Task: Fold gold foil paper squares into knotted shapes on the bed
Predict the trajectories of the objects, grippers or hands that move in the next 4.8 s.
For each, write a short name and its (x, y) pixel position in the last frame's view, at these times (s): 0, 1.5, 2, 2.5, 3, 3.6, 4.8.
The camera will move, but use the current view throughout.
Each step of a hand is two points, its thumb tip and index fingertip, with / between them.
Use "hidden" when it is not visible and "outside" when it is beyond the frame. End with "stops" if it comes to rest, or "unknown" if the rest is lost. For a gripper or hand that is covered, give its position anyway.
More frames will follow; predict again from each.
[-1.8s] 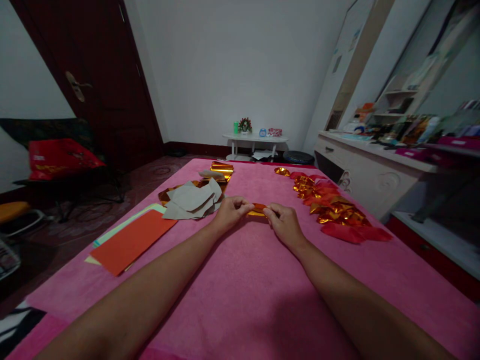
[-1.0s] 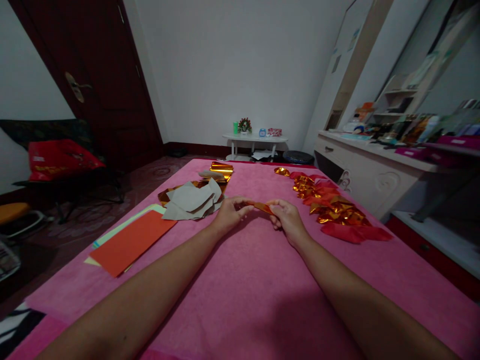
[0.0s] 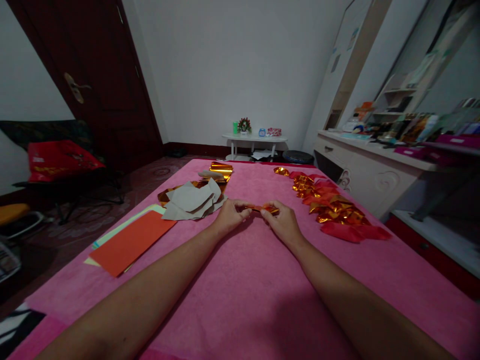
small folded gold foil piece: (259, 208) (258, 212) (257, 212) (257, 211) (257, 212) (257, 211) (272, 177)
left hand: (252, 211)/(256, 208) (253, 212)/(258, 210) (252, 208)/(254, 208) (251, 208)/(246, 216) (253, 204)/(248, 214) (252, 200)/(251, 216) (253, 199)/(258, 214)
right hand: (263, 211)/(263, 209) (268, 213)/(266, 214) (267, 211)/(264, 212) (267, 208)/(269, 216) (265, 208)/(267, 216) (267, 205)/(265, 216) (280, 177)/(283, 182)

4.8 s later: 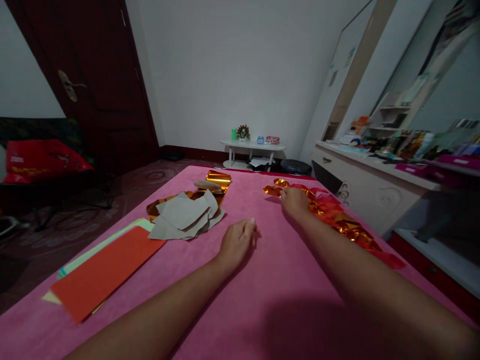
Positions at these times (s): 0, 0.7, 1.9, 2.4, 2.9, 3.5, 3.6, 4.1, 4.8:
gold foil square with gray back: hidden hidden hidden (253, 216) (255, 221) (255, 218) (255, 220) (254, 223) (259, 233)
left hand: (254, 219)/(259, 235) (262, 224)/(263, 242) (195, 224)/(201, 214) (243, 216)/(247, 214) (250, 228)/(252, 220) (246, 227)/(236, 204) (247, 224)/(236, 202) (249, 217)/(245, 221) (249, 223)/(244, 233)
right hand: (282, 191)/(284, 196) (284, 187)/(287, 185) (256, 228)/(251, 224) (257, 225)/(258, 202) (265, 222)/(261, 227) (258, 221)/(266, 207) (260, 221)/(266, 206) (262, 219)/(259, 216) (265, 215)/(263, 222)

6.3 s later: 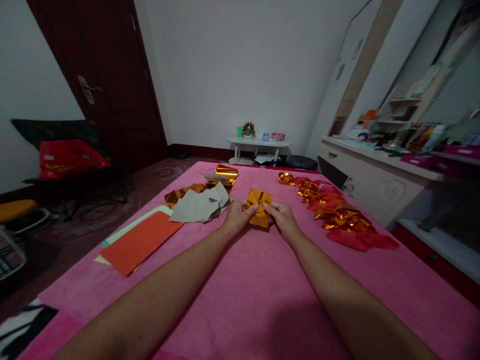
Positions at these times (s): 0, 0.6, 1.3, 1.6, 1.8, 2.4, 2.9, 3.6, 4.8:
gold foil square with gray back: (259, 208) (253, 204) (269, 226) (258, 227) (262, 226) (284, 211) (280, 213) (283, 210) (258, 203)
left hand: (261, 206)/(260, 209) (255, 200)/(254, 204) (269, 205)/(265, 210) (260, 209)/(256, 214) (259, 208)/(254, 212) (251, 196)/(250, 202) (265, 214)/(262, 193) (264, 214)/(262, 192) (249, 200)/(245, 208)
right hand: (263, 204)/(265, 213) (263, 205)/(263, 211) (267, 210)/(270, 216) (264, 214)/(266, 221) (268, 213)/(273, 219) (286, 201)/(288, 208) (282, 203)/(286, 209) (284, 202)/(287, 211) (280, 210)/(270, 197)

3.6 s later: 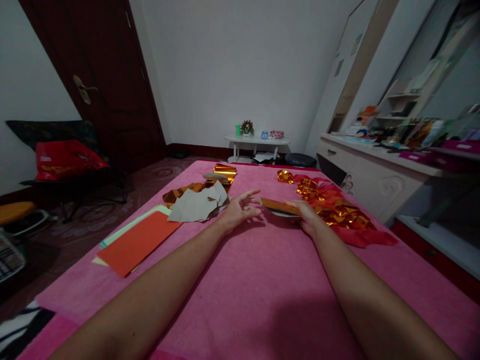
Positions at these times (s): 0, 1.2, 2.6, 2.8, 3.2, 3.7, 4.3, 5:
gold foil square with gray back: (281, 208) (256, 201) (259, 201) (259, 201) (258, 202) (261, 190) (258, 199) (257, 199)
left hand: (262, 212)/(260, 190) (247, 198)/(243, 206) (249, 198)/(247, 205) (249, 199)/(249, 202) (250, 198)/(250, 197) (249, 197)/(248, 183) (247, 190)/(248, 188) (256, 203)/(255, 194)
right hand: (283, 200)/(286, 208) (278, 208)/(268, 195) (270, 207)/(266, 204) (273, 208)/(269, 210) (269, 207)/(266, 204) (277, 194)/(280, 207) (270, 196)/(274, 179) (267, 201)/(267, 191)

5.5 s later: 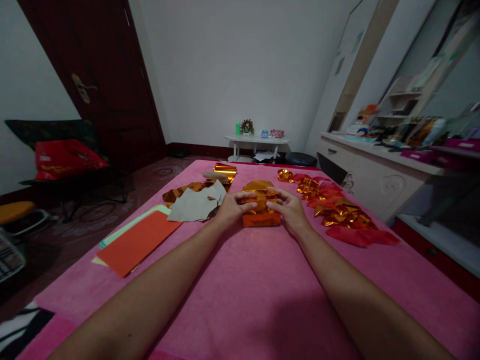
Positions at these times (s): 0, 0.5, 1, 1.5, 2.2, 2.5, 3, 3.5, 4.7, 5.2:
gold foil square with gray back: (260, 203) (257, 206) (257, 206) (258, 201) (259, 208) (259, 203) (259, 209) (260, 213) (259, 190) (251, 186)
left hand: (258, 205)/(257, 195) (256, 205)/(256, 192) (256, 205)/(255, 196) (254, 200)/(254, 198) (251, 203)/(253, 199) (253, 200)/(252, 200) (249, 196)/(252, 201) (254, 197)/(256, 201) (245, 186)/(259, 201) (256, 197)/(254, 198)
right hand: (267, 204)/(269, 189) (267, 202)/(266, 194) (265, 206)/(263, 198) (269, 200)/(270, 197) (268, 202)/(267, 199) (268, 200)/(268, 199) (270, 200)/(269, 200) (263, 203)/(261, 207) (276, 195)/(272, 195) (266, 197)/(267, 195)

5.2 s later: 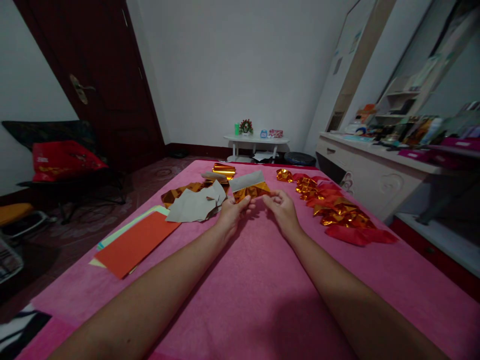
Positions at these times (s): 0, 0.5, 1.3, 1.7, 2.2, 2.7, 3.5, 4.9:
gold foil square with gray back: (249, 186) (245, 189) (259, 198) (260, 200) (262, 203) (262, 209) (262, 205) (259, 215)
left hand: (254, 197)/(253, 198) (251, 199)/(248, 202) (244, 192)/(253, 205) (252, 203)/(245, 181) (252, 195)/(257, 204) (260, 213)/(258, 197) (258, 208)/(257, 199) (255, 210)/(251, 202)
right hand: (264, 197)/(266, 195) (284, 188)/(281, 202) (272, 196)/(276, 207) (272, 196)/(273, 206) (276, 198)/(274, 199) (277, 197)/(276, 198) (276, 197)/(275, 200) (270, 209)/(274, 211)

